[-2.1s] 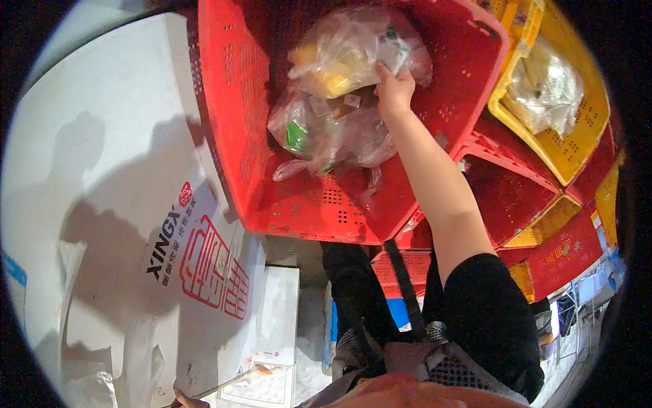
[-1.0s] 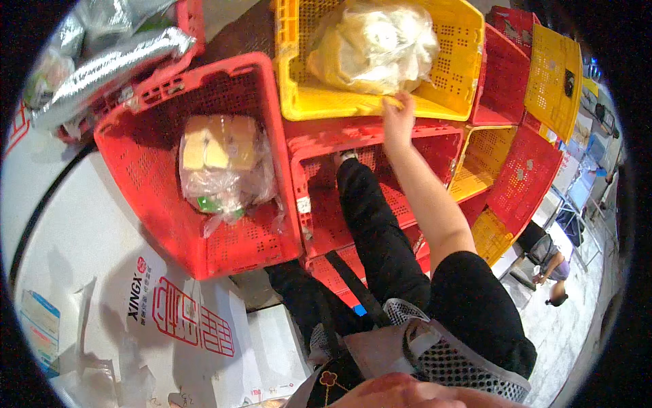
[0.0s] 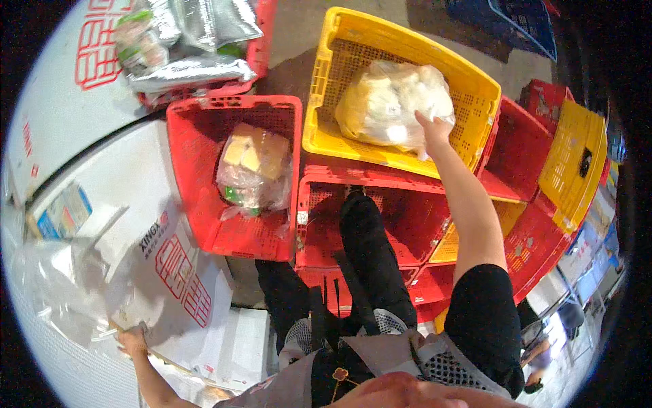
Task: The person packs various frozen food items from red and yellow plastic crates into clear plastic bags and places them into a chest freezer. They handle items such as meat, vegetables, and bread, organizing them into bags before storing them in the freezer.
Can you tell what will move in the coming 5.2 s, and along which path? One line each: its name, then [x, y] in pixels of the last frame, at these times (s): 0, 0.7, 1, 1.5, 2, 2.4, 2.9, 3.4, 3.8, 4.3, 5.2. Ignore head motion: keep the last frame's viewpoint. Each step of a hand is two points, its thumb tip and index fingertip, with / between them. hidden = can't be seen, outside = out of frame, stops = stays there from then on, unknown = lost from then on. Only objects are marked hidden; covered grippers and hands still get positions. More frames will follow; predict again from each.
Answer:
clear bag of white buns labelled 14: [395, 104] [297, 383] [205, 404] outside outside outside [238, 407] [243, 407] [236, 400] [241, 407] outside
left hand: [142, 331]/[122, 329] [131, 301]/[116, 298] [203, 356]/[202, 331] outside/[220, 394] outside/[243, 405] outside [252, 405]/[258, 400] [267, 404]/[271, 398] [246, 405]/[247, 395] [242, 404]/[246, 398] [260, 397]/[261, 392]
right hand: [417, 116]/[437, 118] outside outside outside outside outside outside outside outside outside outside

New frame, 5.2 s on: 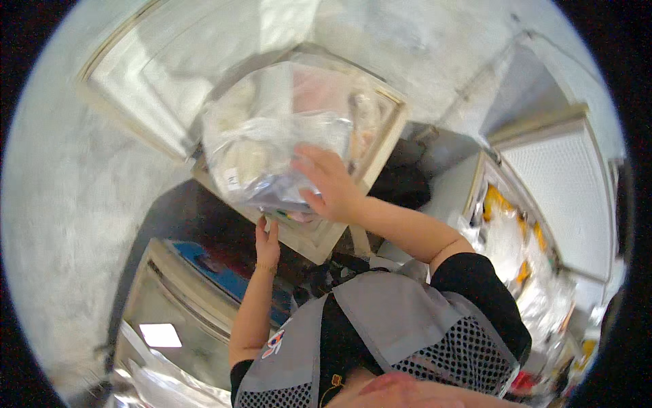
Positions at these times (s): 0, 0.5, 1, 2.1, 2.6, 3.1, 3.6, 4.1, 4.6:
clear bag of yellow blocks and food packets: hidden [447, 343] [447, 343] [442, 344] [436, 343] [444, 345] [473, 355] [500, 361] [505, 342]
clear bag of white buns labelled 14: [277, 138] [284, 155] stops
crumpled empty clear plastic bag: hidden hidden hidden hidden hidden hidden hidden [490, 374] [568, 254]
left hand: [275, 223]/[266, 216] [380, 256]/[374, 249] [493, 286]/[496, 281] [494, 300]/[507, 296] [490, 300]/[503, 296] [490, 303]/[504, 298] [492, 309]/[507, 301] [484, 376]/[496, 372] [567, 243]/[570, 239]
right hand: [307, 189]/[297, 166] [432, 269]/[429, 263] [433, 342]/[431, 341] [432, 341]/[433, 341] [427, 330]/[432, 333] [439, 333]/[437, 336] [467, 346]/[462, 348] [485, 361]/[483, 360] [484, 358]/[483, 354]

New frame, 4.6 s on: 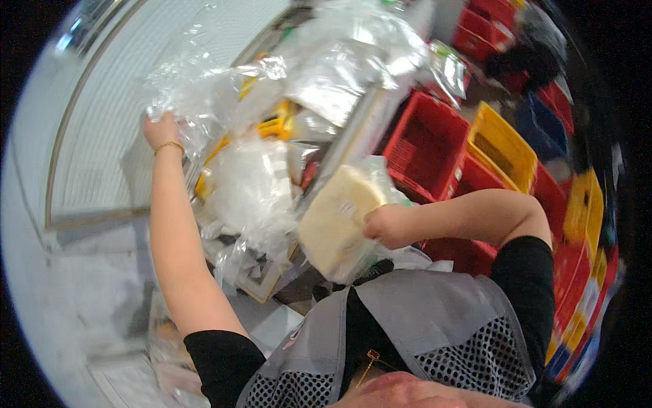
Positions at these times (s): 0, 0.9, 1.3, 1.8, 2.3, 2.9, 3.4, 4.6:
clear bag of yellow blocks and food packets: [344, 222] [167, 211] [136, 376] [159, 385] [159, 380] [160, 374] stops
crumpled empty clear plastic bag: [194, 87] [268, 316] [182, 369] [191, 392] [190, 388] [207, 374] [273, 286] [385, 154]
left hand: [172, 112]/[168, 103] [260, 321]/[224, 317] [186, 374]/[165, 385] [185, 395]/[164, 392] [184, 399]/[167, 392] [197, 378]/[193, 372] [220, 333]/[213, 322] [230, 194]/[227, 180]
right hand: [382, 240]/[376, 239] [85, 208]/[79, 203] [104, 353]/[102, 355] [152, 351]/[146, 356] [155, 352]/[146, 346] [205, 376]/[195, 365] [271, 274]/[271, 260] [401, 146]/[394, 137]

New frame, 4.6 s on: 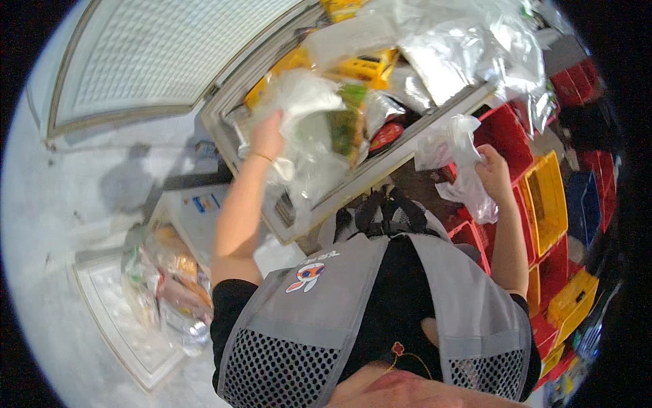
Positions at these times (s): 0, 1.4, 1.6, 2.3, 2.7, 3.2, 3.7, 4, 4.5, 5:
stack of whitish plastic bags: [304, 128] [218, 216] [225, 215] [234, 190] [237, 171] [260, 117] [262, 127] [250, 141] [158, 62] [155, 44]
large bundle of clear plastic bags: [474, 46] [493, 33] [490, 28] [491, 2] outside outside outside outside outside [534, 7]
loose translucent plastic bag: [357, 36] [357, 36] [357, 36] [357, 36] [357, 36] [357, 36] [357, 36] [391, 36] [446, 1] [550, 53]
large white chest freezer lid: [153, 56] [153, 56] [153, 56] [153, 56] [153, 56] [153, 56] [153, 56] [153, 56] [153, 56] outside
left hand: [278, 129]/[279, 111] [138, 239]/[131, 226] [143, 244]/[133, 232] [142, 206]/[139, 196] [143, 181]/[135, 171] [181, 101]/[171, 103] [179, 117]/[174, 120] [151, 128]/[144, 139] unknown
right hand: [477, 166]/[475, 153] [468, 55]/[462, 13] [464, 48]/[458, 12] unknown

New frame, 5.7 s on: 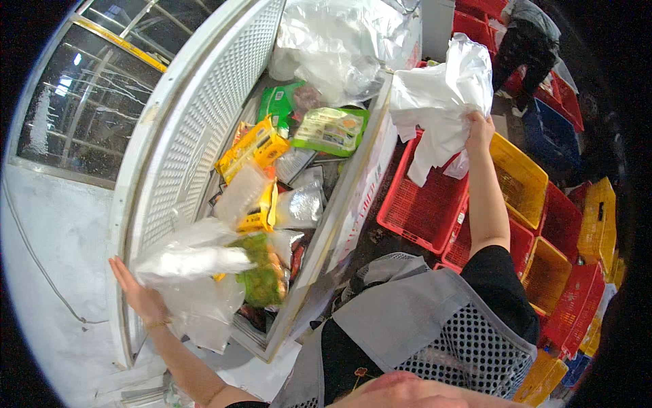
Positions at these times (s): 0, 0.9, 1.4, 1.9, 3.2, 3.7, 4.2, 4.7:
stack of whitish plastic bags: [194, 275] [312, 312] [254, 347] [237, 196] [254, 238] [244, 256] [252, 236] [258, 232]
large bundle of clear plastic bags: [341, 43] [341, 43] [341, 43] [330, 34] [328, 40] [300, 58] stops
loose translucent plastic bag: [443, 102] [449, 126] [445, 102] [267, 59] [291, 72] [248, 100] hidden hidden
large white chest freezer lid: [188, 163] [273, 182] [247, 214] stops
left hand: [139, 289]/[116, 256] [279, 327]/[265, 301] [187, 362]/[180, 355] [218, 258]/[221, 241] [287, 271]/[285, 250] [297, 297]/[297, 258] [226, 254]/[209, 242] [207, 208]/[208, 201]
right hand: [472, 114]/[473, 108] [471, 129]/[473, 127] [470, 99]/[468, 92] [325, 95]/[306, 84] [329, 67]/[307, 49] [251, 215]/[223, 200] [218, 183]/[227, 172] [247, 191]/[260, 182]

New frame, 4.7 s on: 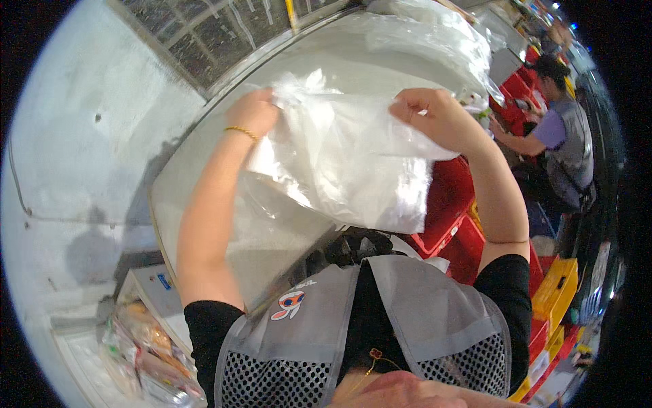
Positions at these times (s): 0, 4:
stack of whitish plastic bags: [346, 158] [297, 171]
left hand: [273, 107]/[270, 99] [233, 118]/[234, 114]
right hand: [395, 113]/[398, 111] [349, 173]/[336, 122]

